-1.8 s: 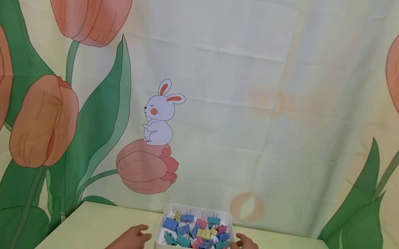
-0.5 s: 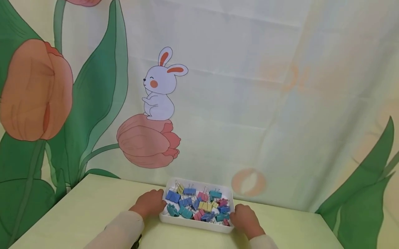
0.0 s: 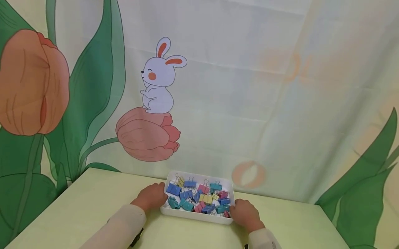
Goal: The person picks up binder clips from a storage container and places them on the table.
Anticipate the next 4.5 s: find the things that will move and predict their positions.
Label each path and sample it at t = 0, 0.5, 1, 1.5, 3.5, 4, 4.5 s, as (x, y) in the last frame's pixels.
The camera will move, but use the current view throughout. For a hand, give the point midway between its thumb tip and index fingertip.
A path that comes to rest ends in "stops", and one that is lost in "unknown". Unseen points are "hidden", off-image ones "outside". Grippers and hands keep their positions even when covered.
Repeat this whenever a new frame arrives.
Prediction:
white plastic tray: (198, 198) (197, 200) (196, 206) (197, 219) outside stops
left hand: (164, 184) (163, 187) (160, 194) (156, 207) (148, 246) stops
right hand: (226, 198) (226, 200) (226, 207) (229, 220) outside outside outside

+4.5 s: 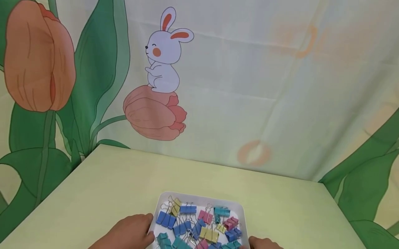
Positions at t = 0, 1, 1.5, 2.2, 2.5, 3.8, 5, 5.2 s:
yellow binder clip: (209, 235) (209, 235) (209, 235) (208, 235) (209, 235) (239, 204) (256, 203) (255, 207)
left hand: (154, 220) (156, 207) (156, 208) (157, 207) (157, 206) (156, 205) stops
right hand: (233, 238) (210, 204) (203, 209) (200, 212) (201, 211) (235, 184) (252, 186) (250, 188)

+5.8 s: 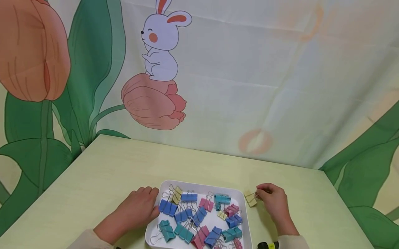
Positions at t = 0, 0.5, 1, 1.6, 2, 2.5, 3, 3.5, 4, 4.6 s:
right hand: (246, 181) (246, 182) (245, 181) (247, 176) (236, 175) (226, 184) (222, 184) (219, 183) (215, 185) (214, 189)

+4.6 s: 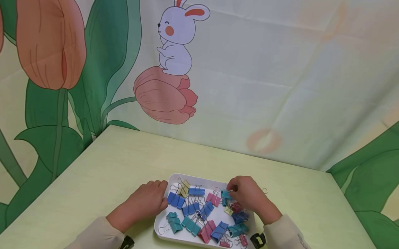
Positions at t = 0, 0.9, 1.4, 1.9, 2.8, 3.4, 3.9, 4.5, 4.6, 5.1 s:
teal binder clip: (227, 196) (231, 194) (238, 191) (246, 194) (262, 203) (261, 211) stops
right hand: (221, 185) (224, 181) (234, 178) (244, 181) (259, 189) (258, 197) (258, 198) (262, 197) (263, 198) (266, 196)

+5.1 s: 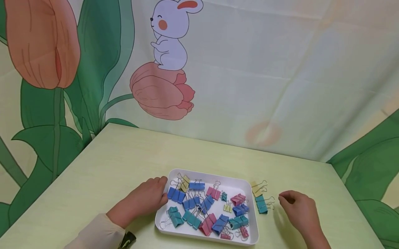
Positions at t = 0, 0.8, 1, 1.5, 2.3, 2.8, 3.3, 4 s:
blue binder clip: (220, 224) (220, 224) (220, 224) (220, 224) (219, 225) (219, 223) (220, 220) (223, 212)
right hand: (266, 189) (240, 193) (232, 199) (223, 212) (217, 224) (218, 220) (220, 214) (225, 204)

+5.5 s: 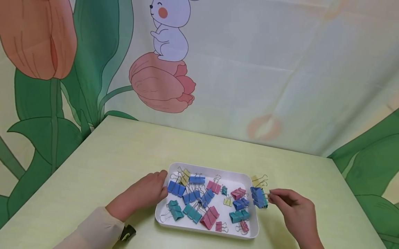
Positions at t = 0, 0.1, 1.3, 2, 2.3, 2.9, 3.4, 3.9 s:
blue binder clip: (258, 197) (259, 198) (266, 216) (267, 216) (267, 216) stops
right hand: (259, 185) (260, 186) (263, 200) (265, 203) (265, 203) (268, 200) (269, 197) (266, 189)

